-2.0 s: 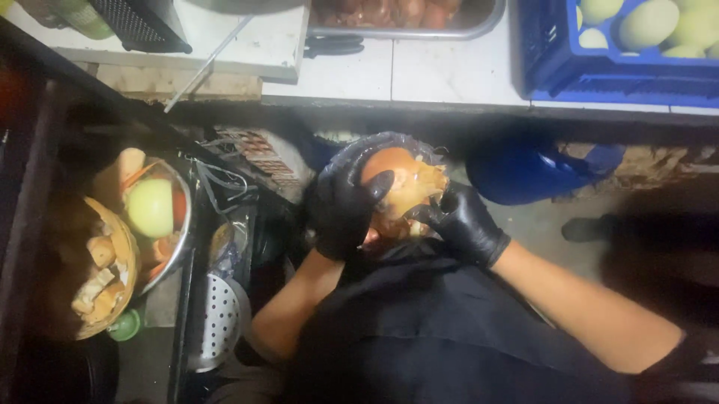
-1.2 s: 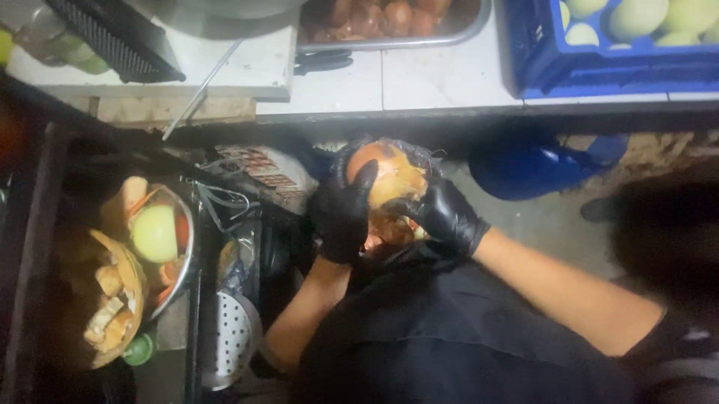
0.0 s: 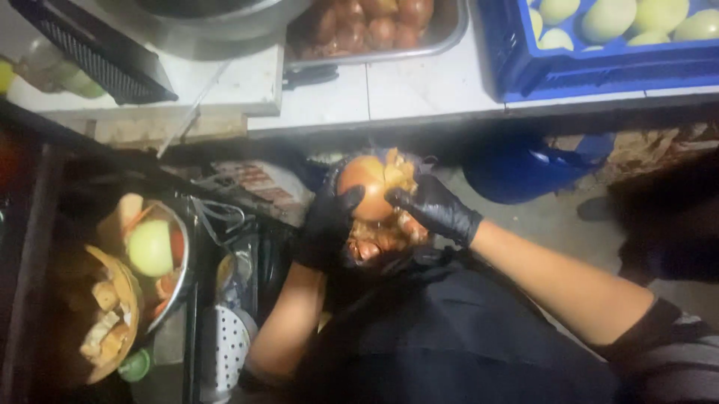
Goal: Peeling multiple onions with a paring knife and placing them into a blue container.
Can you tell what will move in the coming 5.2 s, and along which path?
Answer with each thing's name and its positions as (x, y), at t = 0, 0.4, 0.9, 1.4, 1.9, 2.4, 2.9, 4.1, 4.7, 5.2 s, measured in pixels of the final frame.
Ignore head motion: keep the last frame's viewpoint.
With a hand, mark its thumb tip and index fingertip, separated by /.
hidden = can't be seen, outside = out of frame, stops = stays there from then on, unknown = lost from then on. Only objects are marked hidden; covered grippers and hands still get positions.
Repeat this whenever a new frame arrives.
large onion: (366, 187) (363, 197) (371, 203) (361, 198) (354, 199) (340, 203) (359, 202) (342, 184) (349, 195) (349, 195)
left hand: (363, 194)/(367, 163) (374, 199)/(367, 159) (372, 199)/(355, 175) (380, 201)/(348, 172) (381, 215)/(362, 185) (357, 216)/(339, 181) (351, 211)/(348, 174) (356, 188)/(345, 170) (338, 193)/(335, 175) (332, 194)/(343, 178)
right hand: (389, 191)/(383, 172) (395, 193)/(393, 210) (395, 194)/(397, 187) (394, 200)/(398, 195) (388, 186)/(371, 188) (408, 204)/(416, 170) (374, 229)/(372, 174) (382, 232)/(383, 229) (370, 194)/(370, 169) (369, 203)/(360, 163)

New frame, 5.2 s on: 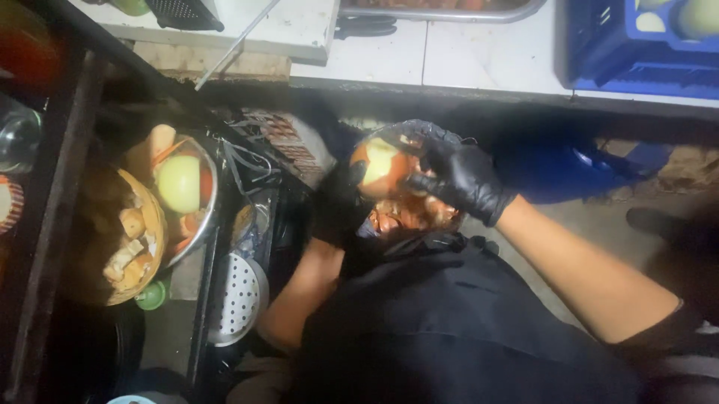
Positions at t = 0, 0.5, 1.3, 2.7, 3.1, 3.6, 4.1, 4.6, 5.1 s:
large onion: (379, 168) (388, 170) (377, 137) (387, 165) (398, 175) (377, 154) (375, 164) (396, 172) (412, 167)
paring knife: (413, 151) (414, 154) hidden (413, 154) (420, 162) (438, 159) (455, 156) hidden hidden
left hand: (362, 164)/(374, 150) (367, 179)/(376, 158) (375, 171)/(369, 144) (373, 156)/(390, 138) (376, 156)/(393, 140) (350, 143)/(371, 135) (354, 158)/(370, 132) (380, 160)/(394, 133) (398, 156)/(407, 135)
right hand: (403, 179)/(399, 135) (398, 196)/(393, 137) (406, 200)/(398, 191) (400, 187)/(418, 176) (413, 169)/(413, 160) (418, 220)/(425, 213) (474, 157)/(463, 168) (423, 200)/(425, 159) (429, 179)/(427, 184)

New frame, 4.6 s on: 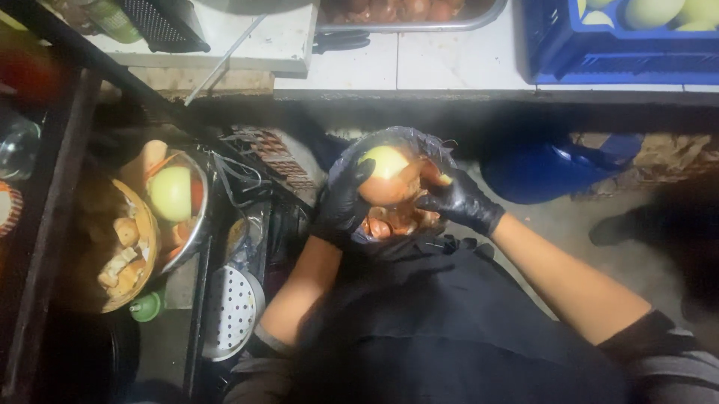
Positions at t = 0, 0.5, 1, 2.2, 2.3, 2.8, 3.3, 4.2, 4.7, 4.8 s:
large onion: (385, 175) (398, 168) (392, 163) (374, 181) (373, 185) (381, 187) (387, 178) (379, 180) (372, 166) (378, 166)
left hand: (368, 164)/(382, 138) (384, 158)/(392, 139) (408, 178)/(388, 139) (359, 181)/(359, 157) (361, 183)/(358, 157) (365, 176)/(367, 152) (372, 170)/(379, 144) (367, 173)/(369, 146) (346, 154)/(358, 162) (350, 153)/(359, 155)
right hand: (415, 202)/(415, 163) (419, 182)/(418, 187) (421, 164)/(408, 187) (386, 191)/(404, 189) (385, 196)/(401, 197) (396, 189)/(400, 191) (420, 164)/(412, 168) (406, 155)/(398, 140) (400, 215)/(400, 205) (405, 215)/(410, 203)

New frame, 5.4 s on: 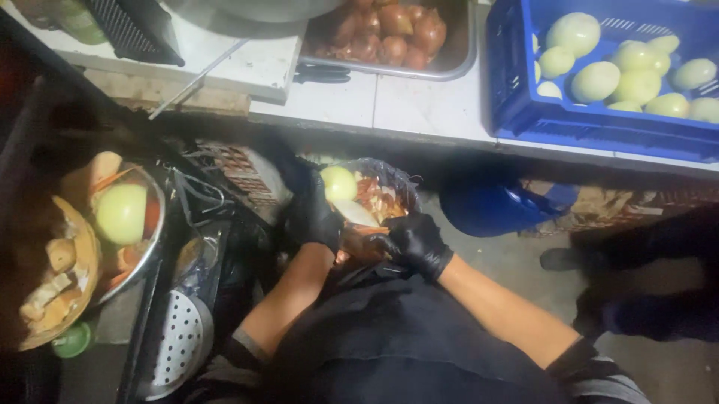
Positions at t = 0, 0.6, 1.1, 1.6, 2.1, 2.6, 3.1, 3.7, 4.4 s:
large onion: (337, 185) (327, 181) (344, 187) (312, 179) (332, 180) (353, 190) (354, 198) (337, 211) (329, 184)
paring knife: hidden hidden hidden hidden hidden hidden (383, 177) (372, 173) (395, 202)
left hand: (323, 180)/(321, 172) (306, 183)/(320, 187) (346, 184)/(350, 163) (294, 168)/(312, 163) (306, 174)/(324, 162) (334, 185)/(332, 161) (344, 198)/(342, 159) (331, 206)/(323, 163) (307, 177)/(317, 145)
right hand: (373, 240)/(383, 235) (389, 233)/(396, 227) (405, 211)/(405, 194) (397, 237)/(392, 228) (406, 207)/(410, 174) (420, 197)/(425, 161) (369, 196)/(370, 184) (360, 197)/(358, 195) (369, 232)/(380, 178)

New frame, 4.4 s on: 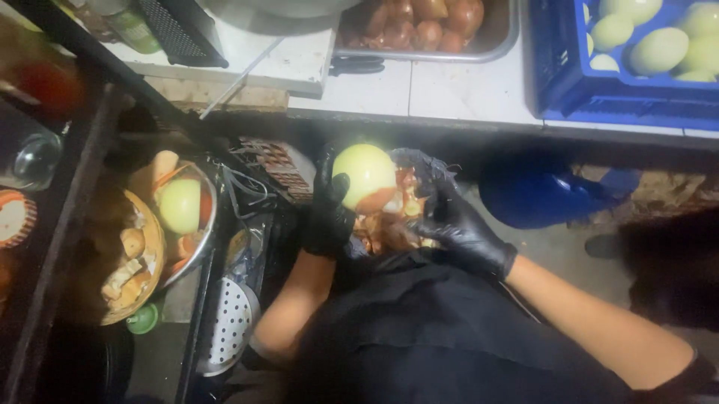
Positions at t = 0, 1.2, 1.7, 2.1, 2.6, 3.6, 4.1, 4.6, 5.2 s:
large onion: (364, 178) (387, 181) (341, 190) (337, 210) (373, 243) (648, 45) stops
small brown onion: hidden hidden hidden hidden hidden hidden hidden (444, 11) (465, 207)
paring knife: (436, 193) (409, 172) (423, 195) (428, 177) (532, 238) hidden hidden hidden (591, 224)
left hand: (346, 174)/(353, 141) (383, 181)/(368, 156) (368, 200)/(344, 176) (334, 253)/(312, 230) (403, 256)/(383, 229) (467, 25)/(449, 4) (420, 47)/(416, 37) (444, 3)/outside (438, 200)/(403, 184)
right hand: (411, 224)/(418, 170) (400, 185)/(410, 195) (425, 192)/(431, 195) (424, 189)/(434, 185) (524, 244)/(527, 229) unknown

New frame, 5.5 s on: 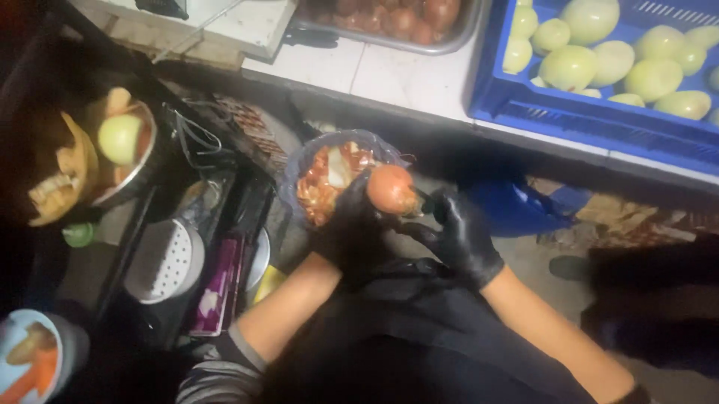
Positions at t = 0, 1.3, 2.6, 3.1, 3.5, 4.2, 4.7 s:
small brown onion: (391, 189) (333, 180) (331, 170) (321, 161) (332, 171) (317, 155) (320, 168)
paring knife: (427, 199) (362, 171) (349, 174) (369, 171) (329, 148) (334, 155) (338, 159)
left hand: (347, 171)/(339, 155) (338, 180)/(327, 153) (324, 165)/(325, 144) (302, 144)/(321, 141) (300, 147)/(322, 147) (305, 140)/(324, 139) (305, 144)/(315, 134)
right hand: (406, 227)/(426, 209) (355, 177)/(360, 178) (336, 182)/(345, 184) (360, 187)/(370, 185) (313, 174)/(317, 134) (350, 197)/(354, 191) (326, 188)/(332, 147)

